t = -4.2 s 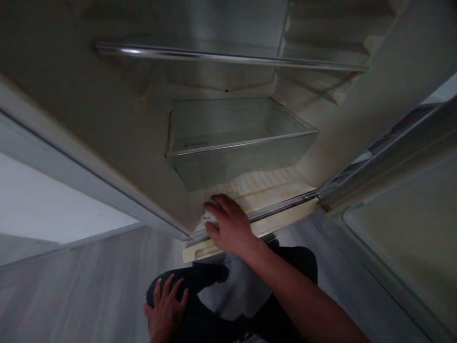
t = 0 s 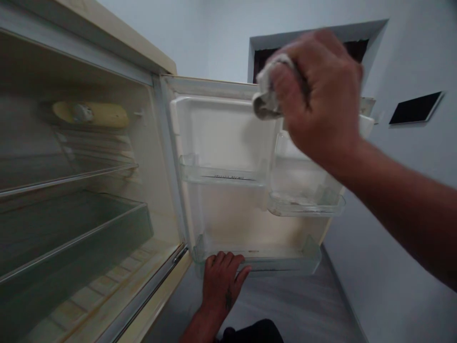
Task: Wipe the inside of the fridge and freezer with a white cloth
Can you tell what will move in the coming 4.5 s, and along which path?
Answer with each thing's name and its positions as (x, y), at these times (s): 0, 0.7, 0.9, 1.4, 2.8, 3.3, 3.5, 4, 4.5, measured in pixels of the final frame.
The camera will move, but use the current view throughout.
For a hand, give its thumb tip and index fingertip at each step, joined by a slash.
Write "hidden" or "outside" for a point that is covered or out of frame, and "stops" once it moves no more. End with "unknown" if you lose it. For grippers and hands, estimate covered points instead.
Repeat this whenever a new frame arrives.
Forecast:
white cloth: (273, 88) (243, 142) (216, 155) (203, 160) hidden (254, 173) (239, 175) (230, 173) (183, 185)
right hand: (267, 76)/(263, 86) (238, 155)/(243, 159) (219, 153)/(214, 151) (196, 144)/(199, 145) unknown

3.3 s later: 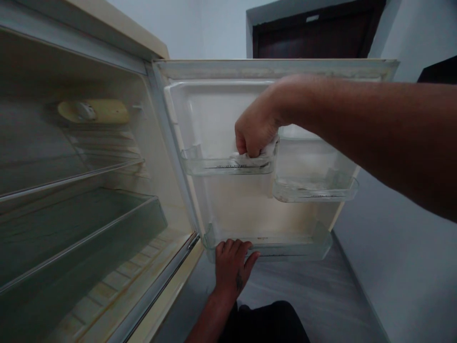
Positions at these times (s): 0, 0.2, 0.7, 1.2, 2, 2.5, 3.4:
white cloth: (257, 158) (242, 161) (232, 160) (183, 171) (288, 234) (219, 236) (227, 196)
fridge door with clear shelves: (266, 168) (266, 168) (265, 168) (270, 163) (270, 160) stops
left hand: (257, 253)/(252, 249) (257, 253)/(251, 249) (257, 253)/(251, 249) (257, 253)/(252, 249) (240, 256)/(236, 247) stops
right hand: (253, 154)/(258, 157) (234, 156)/(231, 161) (219, 153)/(229, 160) (221, 184)/(206, 181) (298, 239)/(296, 240) (229, 244)/(218, 247) (246, 205)/(229, 198)

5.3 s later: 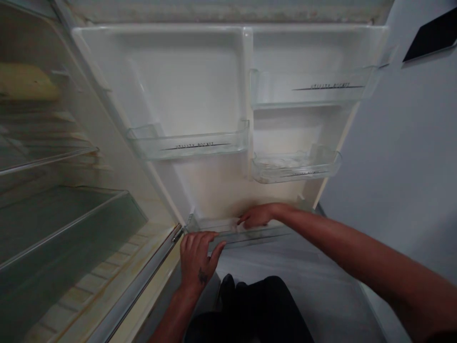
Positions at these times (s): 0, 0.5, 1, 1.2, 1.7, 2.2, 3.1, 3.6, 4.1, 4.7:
white cloth: (241, 226) (254, 221) (229, 228) (271, 219) (273, 220) (236, 225) (281, 150) (277, 151) (285, 144) (275, 154)
right hand: (236, 229)/(229, 230) (258, 227)/(258, 229) (233, 230)/(229, 232) (273, 221)/(267, 221) (281, 221)/(281, 226) (250, 229)/(245, 230) (270, 167)/(272, 170) (275, 159)/(275, 164) (285, 136)/(279, 136) (267, 166)/(272, 162)

